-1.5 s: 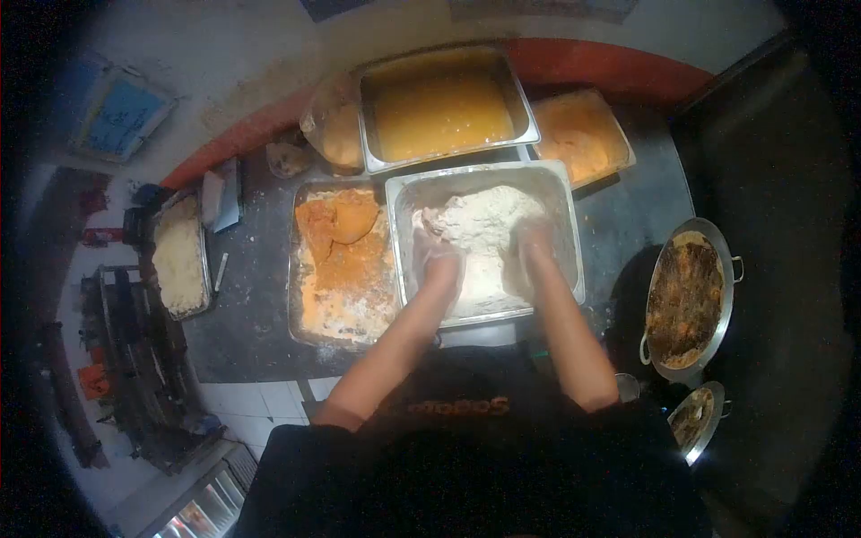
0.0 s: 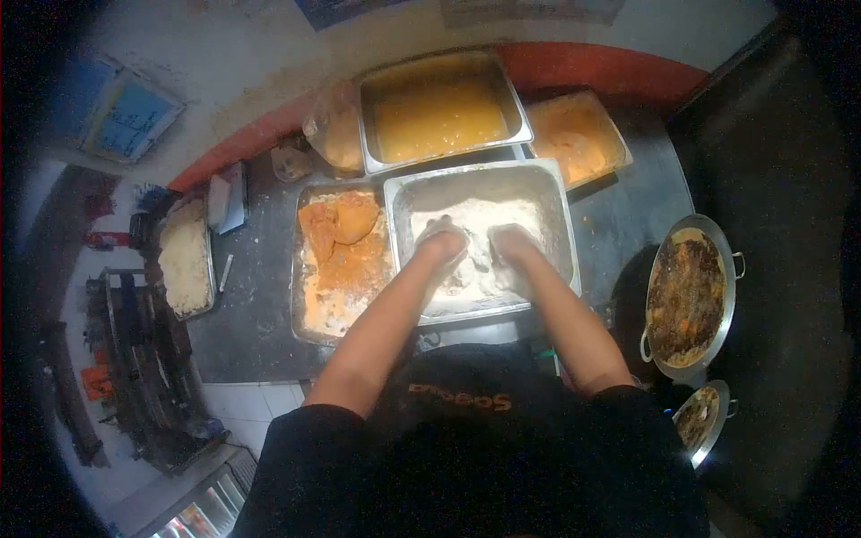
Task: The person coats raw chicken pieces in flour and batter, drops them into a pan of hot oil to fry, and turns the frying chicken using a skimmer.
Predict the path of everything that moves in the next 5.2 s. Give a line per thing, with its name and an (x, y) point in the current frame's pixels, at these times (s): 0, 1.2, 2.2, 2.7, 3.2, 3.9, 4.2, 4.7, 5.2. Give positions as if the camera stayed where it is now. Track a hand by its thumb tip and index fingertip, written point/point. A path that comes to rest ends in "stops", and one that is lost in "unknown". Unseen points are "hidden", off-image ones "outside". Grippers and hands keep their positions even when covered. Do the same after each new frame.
left hand: (458, 239)/(453, 236) (453, 246)/(446, 247) (463, 213)/(469, 221) (455, 235)/(466, 244) (442, 229)/(441, 224) (449, 211)/(451, 214) (451, 221)/(451, 223) (450, 230)/(456, 232) (442, 221)/(433, 210)
right hand: (492, 235)/(491, 241) (507, 249)/(510, 252) (486, 209)/(486, 217) (496, 242)/(486, 241) (514, 230)/(514, 223) (483, 202)/(484, 206) (505, 220)/(502, 218) (496, 235)/(490, 235) (503, 208)/(502, 218)

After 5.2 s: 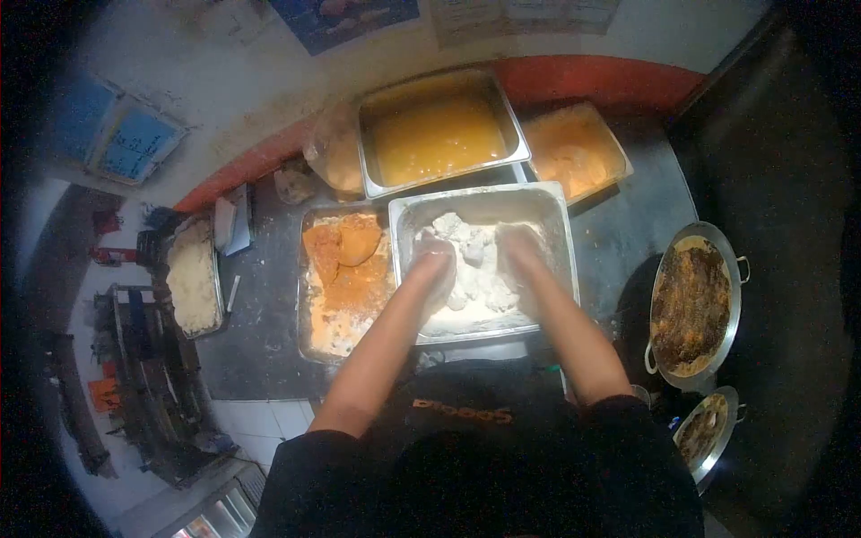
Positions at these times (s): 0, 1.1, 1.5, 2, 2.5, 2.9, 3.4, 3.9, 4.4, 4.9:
left hand: (444, 241)/(435, 231) (437, 257)/(443, 254) (445, 240)/(457, 239) (466, 258)/(477, 261) (457, 226)/(472, 225) (455, 253)/(463, 257) (445, 249)/(455, 248) (447, 237)/(464, 239) (461, 240)/(467, 245) (457, 232)/(469, 234)
right hand: (504, 227)/(503, 237) (500, 235)/(500, 232) (494, 237)/(490, 238) (496, 253)/(487, 259) (482, 222)/(480, 225) (501, 264)/(500, 271) (517, 227)/(510, 229) (514, 247)/(504, 251) (480, 248)/(476, 247) (498, 225)/(504, 226)

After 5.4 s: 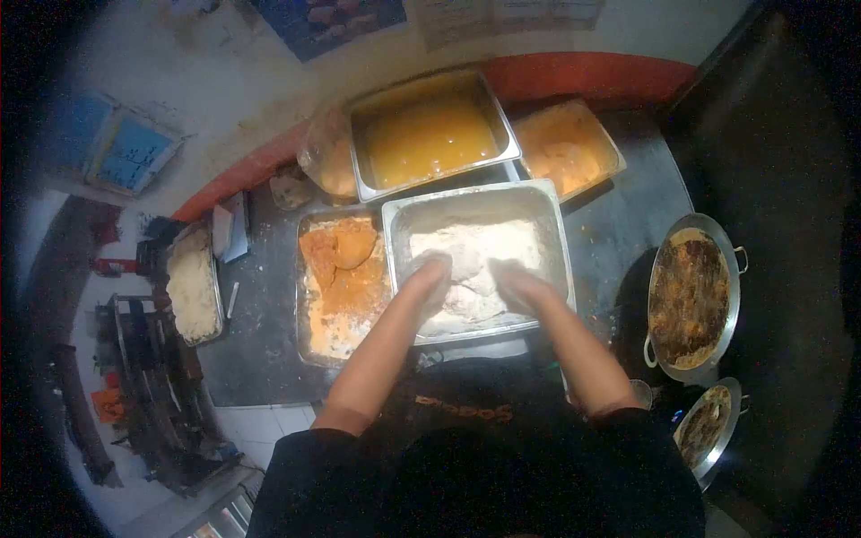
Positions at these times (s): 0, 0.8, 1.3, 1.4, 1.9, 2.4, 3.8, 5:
left hand: (449, 261)/(457, 266) (446, 227)/(454, 225) (455, 260)/(471, 265) (456, 255)/(477, 257) (444, 249)/(452, 250) (453, 249)/(454, 244) (452, 263)/(451, 261) (425, 238)/(442, 242)
right hand: (496, 262)/(496, 268) (470, 221)/(473, 222) (496, 272)/(495, 276) (492, 266)/(486, 270) (483, 241)/(487, 237) (493, 254)/(491, 248) (491, 264)/(496, 267) (489, 237)/(490, 237)

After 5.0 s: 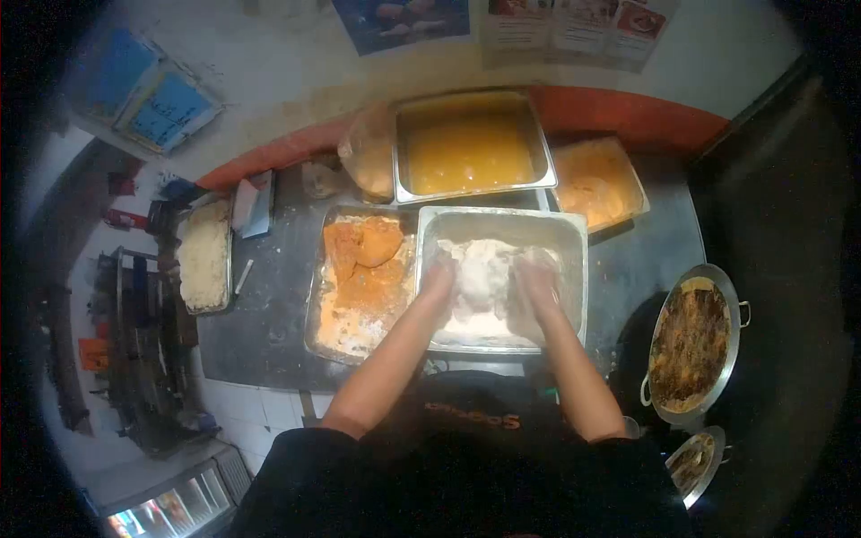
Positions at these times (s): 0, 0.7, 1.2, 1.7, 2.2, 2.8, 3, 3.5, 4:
left hand: (454, 250)/(469, 257) (500, 256)/(497, 241) (495, 272)/(492, 273) (471, 276)/(468, 268) (481, 261)/(485, 250) (479, 261)/(491, 261) (477, 248)/(488, 247) (485, 258)/(487, 257) (480, 273)/(476, 267)
right hand: (515, 259)/(515, 259) (498, 249)/(502, 232) (500, 269)/(508, 257) (533, 262)/(532, 267) (527, 263)/(526, 266) (530, 263)/(528, 263) (509, 246)/(516, 244) (512, 274)/(510, 273) (519, 274)/(512, 278)

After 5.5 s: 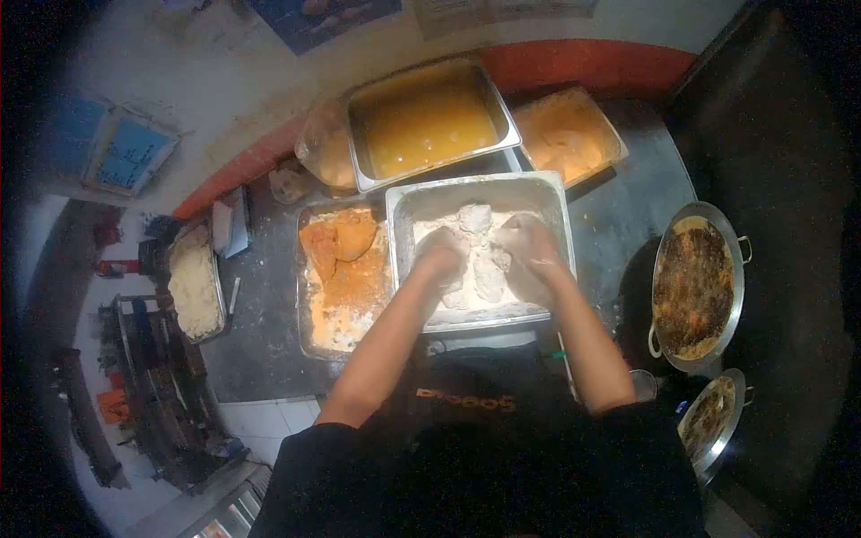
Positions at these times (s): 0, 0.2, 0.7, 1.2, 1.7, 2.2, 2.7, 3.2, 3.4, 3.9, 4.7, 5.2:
flour-coated chicken piece: (507, 245) (516, 246) (509, 248) (503, 258) (555, 285) (682, 481) (700, 433) hidden hidden hidden hidden hidden
flour-coated chicken piece: (452, 280) (453, 280) (446, 276) (438, 270) (428, 262) (446, 273) (501, 288) (706, 438) (723, 438) hidden hidden hidden
left hand: (463, 250)/(462, 247) (471, 242)/(466, 244) (464, 254)/(445, 247) (476, 250)/(472, 243) (441, 268)/(439, 252) (443, 256)/(440, 245) (500, 263)/(500, 243) (725, 437)/(734, 414) (721, 440)/(734, 428) (695, 483)/(697, 477) (671, 410)/(699, 394) (445, 263)/(436, 240)
right hand: (506, 238)/(511, 230) (515, 245)/(519, 241) (521, 239)/(525, 241) (497, 249)/(503, 251) (580, 292)/(586, 276) (694, 478)/(693, 483) (707, 439)/(706, 437) (688, 488)/(691, 484) outside/(652, 536) outside (659, 507)/(668, 500) (552, 300)/(552, 283)

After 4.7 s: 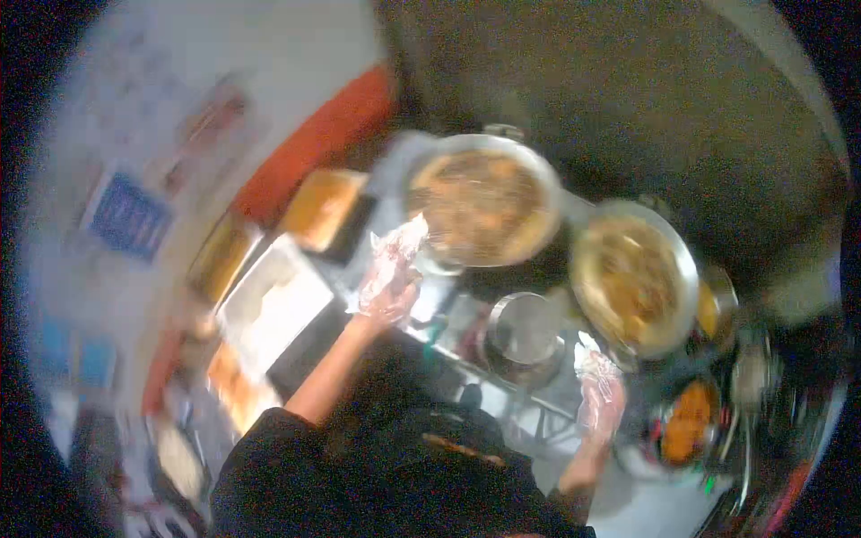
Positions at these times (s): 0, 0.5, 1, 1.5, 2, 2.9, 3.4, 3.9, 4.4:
flour-coated chicken piece: (277, 299) (277, 299) (276, 295) (300, 289) (280, 285) (280, 296) (310, 253) (659, 294) (667, 308)
flour-coated chicken piece: hidden hidden hidden (255, 322) (246, 317) (241, 315) (242, 320) (240, 315) (282, 269)
left hand: (411, 283)/(410, 247) (236, 321)/(231, 315) (284, 338)/(283, 330) (264, 323)/(259, 318) (249, 314)/(252, 312) (252, 306)/(254, 306) (239, 320)/(235, 314) (231, 300)/(231, 304) (274, 251)/(275, 247)
right hand: (582, 376)/(592, 360) (274, 295)/(282, 288) (274, 302)/(275, 291) (285, 291)/(292, 281) (275, 278)/(279, 270) (263, 294)/(268, 292) (310, 260)/(312, 251) (666, 287)/(668, 290) (690, 314)/(690, 312)

